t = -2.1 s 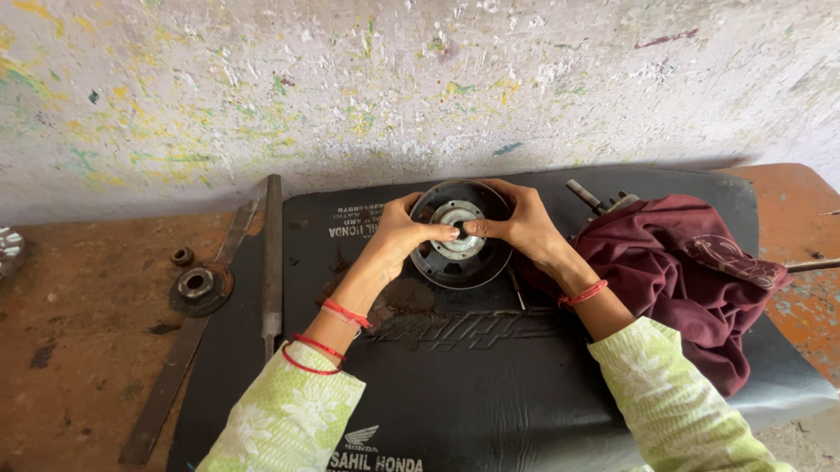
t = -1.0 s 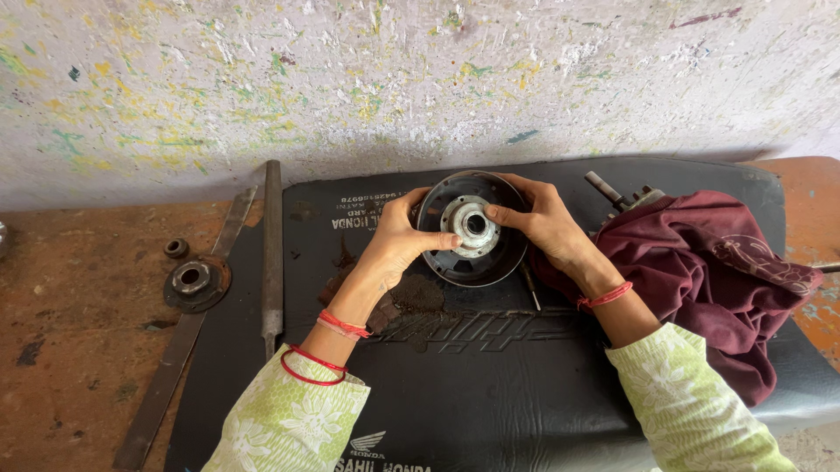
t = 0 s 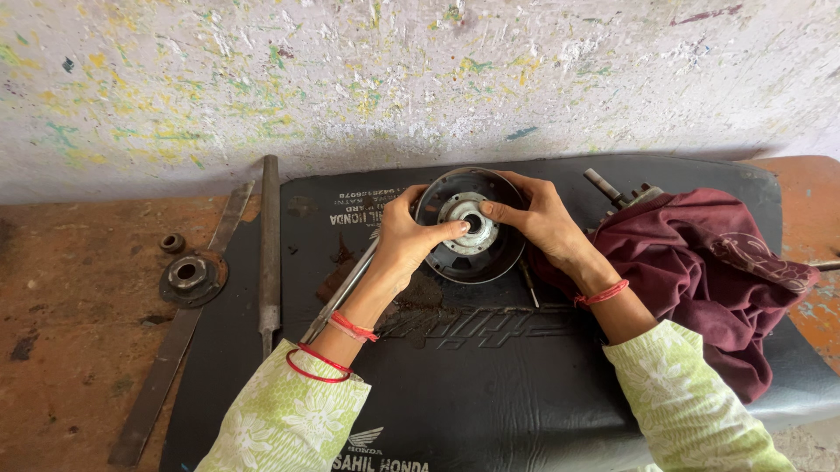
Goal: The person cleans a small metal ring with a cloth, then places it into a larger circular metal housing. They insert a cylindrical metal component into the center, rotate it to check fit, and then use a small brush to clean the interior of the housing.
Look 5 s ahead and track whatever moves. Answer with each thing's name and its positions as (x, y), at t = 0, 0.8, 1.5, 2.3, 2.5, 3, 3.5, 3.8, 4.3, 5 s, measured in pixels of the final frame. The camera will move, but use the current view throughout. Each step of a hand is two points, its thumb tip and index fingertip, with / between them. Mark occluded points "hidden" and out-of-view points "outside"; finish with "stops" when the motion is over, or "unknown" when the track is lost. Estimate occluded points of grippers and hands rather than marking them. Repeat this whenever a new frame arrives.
right hand: (481, 210)/(481, 181) (477, 215)/(476, 184) (472, 224)/(478, 183) (477, 216)/(477, 186) (484, 199)/(474, 186) (479, 212)/(476, 184) (481, 218)/(478, 189) (479, 214)/(477, 190) (481, 210)/(479, 190) (474, 231)/(475, 185)

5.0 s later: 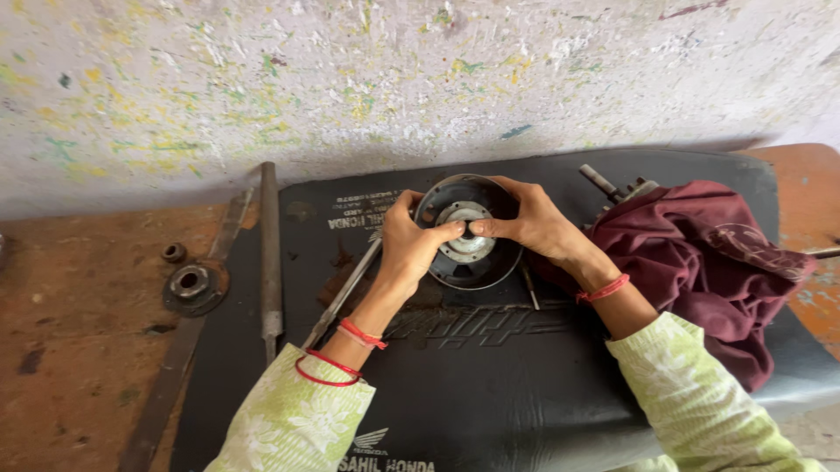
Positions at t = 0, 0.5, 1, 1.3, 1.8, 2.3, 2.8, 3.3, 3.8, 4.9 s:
black circular metal housing: (469, 232) (476, 237) (471, 233) (465, 232) (465, 234) (469, 235) (468, 237) (472, 237) (470, 238) (451, 208)
silver flanged metal hub: (466, 231) (470, 232) (468, 232) (465, 231) (464, 231) (466, 234) (464, 236) (469, 236) (468, 236) (451, 209)
left hand: (461, 225)/(440, 208) (466, 231)/(443, 203) (464, 227)/(444, 210) (459, 224)/(441, 211) (458, 224)/(440, 212) (462, 229)/(440, 212) (462, 230)/(441, 212) (464, 236)/(441, 211) (463, 232)/(441, 213) (447, 211)/(424, 173)
right hand: (472, 231)/(471, 185) (474, 236)/(478, 188) (475, 230)/(472, 190) (477, 259)/(469, 178) (475, 256)/(467, 184) (477, 237)/(468, 186) (475, 235)/(471, 189) (477, 236)/(473, 190) (477, 217)/(471, 192) (466, 225)/(492, 144)

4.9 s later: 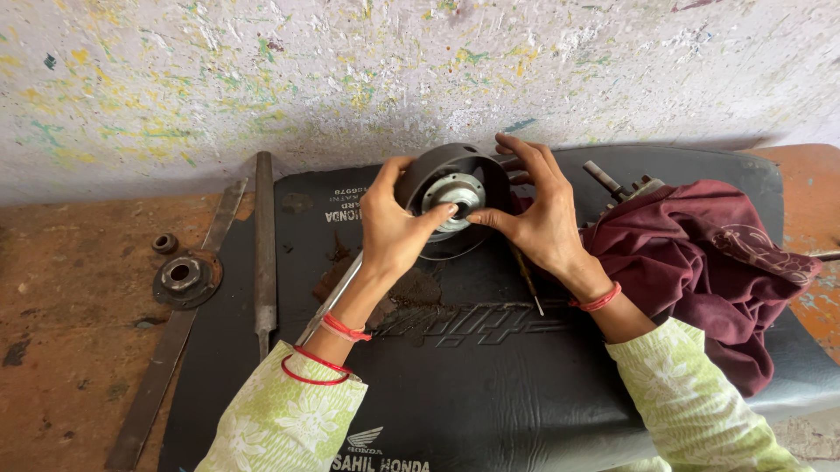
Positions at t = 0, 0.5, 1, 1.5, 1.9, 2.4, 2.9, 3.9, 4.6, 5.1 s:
black circular metal housing: (454, 202) (459, 217) (460, 221) (462, 222) stops
silver flanged metal hub: (454, 203) (459, 217) (460, 220) (459, 219) (463, 223) (463, 220) (458, 219) (458, 222) stops
left hand: (450, 205)/(426, 166) (453, 212)/(431, 192) (454, 206)/(433, 198) (444, 195)/(434, 200) (446, 196)/(436, 206) (433, 186)/(434, 206) (446, 202)/(433, 204) (458, 222)/(433, 204) stops
right hand: (469, 221)/(499, 136) (460, 252)/(461, 193) (458, 251)/(463, 193) (458, 247)/(463, 189) (462, 247)/(470, 198) (463, 245)/(471, 195) (458, 248)/(465, 195) (459, 252)/(464, 195) (472, 218)/(479, 170) (471, 220)/(473, 186)

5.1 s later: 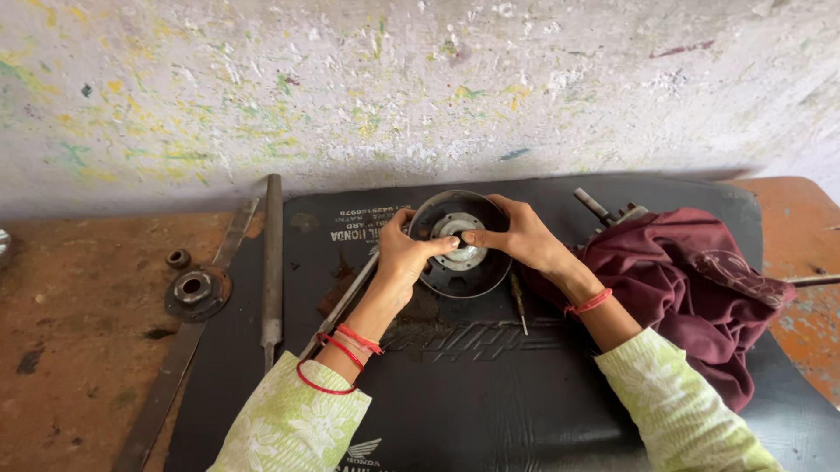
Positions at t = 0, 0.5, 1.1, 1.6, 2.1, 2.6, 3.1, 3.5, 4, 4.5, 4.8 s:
right hand: (466, 237)/(469, 206) (464, 239)/(465, 205) (469, 246)/(477, 202) (474, 251)/(470, 207) (474, 245)/(474, 206) (474, 251)/(472, 209) (474, 244)/(472, 209) (473, 244)/(471, 211) (471, 245)/(472, 209) (473, 248)/(470, 209) (473, 256)/(469, 210)

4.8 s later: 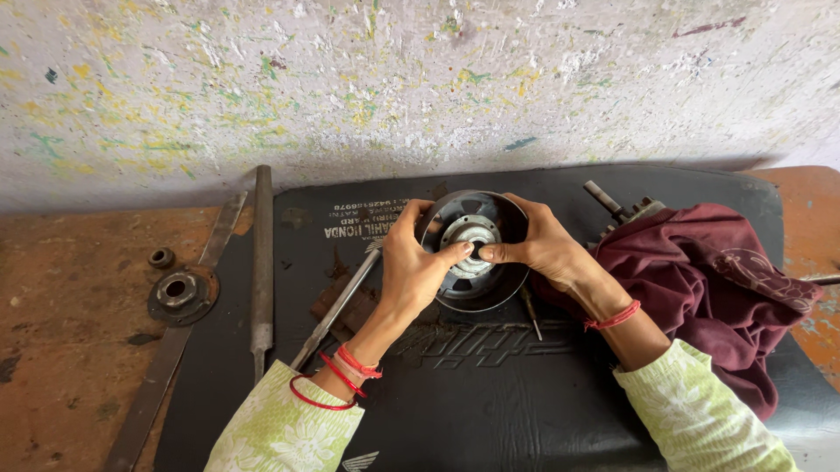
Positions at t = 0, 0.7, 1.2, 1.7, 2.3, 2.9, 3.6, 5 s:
left hand: (469, 247)/(444, 217) (465, 261)/(439, 216) (478, 265)/(446, 215) (477, 257)/(454, 207) (469, 251)/(444, 196) (468, 244)/(441, 203) (470, 245)/(439, 202) (467, 237)/(440, 210)
right hand: (477, 260)/(473, 209) (477, 268)/(474, 205) (487, 277)/(475, 211) (483, 272)/(478, 211) (479, 263)/(478, 201) (480, 243)/(482, 198) stops

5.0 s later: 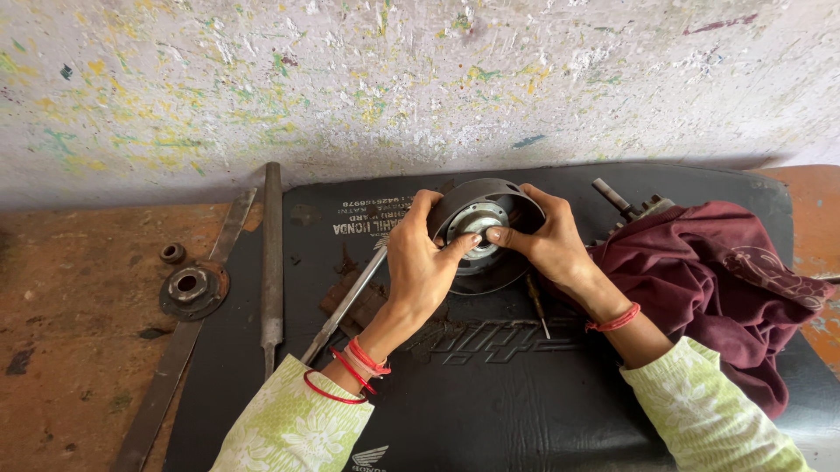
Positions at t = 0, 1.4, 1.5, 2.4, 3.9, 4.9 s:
black circular metal housing: (484, 236) (482, 235) (483, 235) (476, 240) (464, 241) (464, 241)
silver flanged metal hub: (478, 232) (475, 229) (476, 230) (473, 238) (460, 239) (460, 239)
left hand: (477, 235)/(451, 208) (473, 232)/(449, 204) (473, 232)/(449, 204) (472, 235)/(440, 198) (423, 204)/(398, 185) (208, 254)/(204, 243)
right hand: (487, 234)/(493, 205) (482, 232)/(493, 206) (482, 231)/(493, 207) (480, 236)/(494, 196) (516, 210)/(515, 196) (509, 210)/(507, 198)

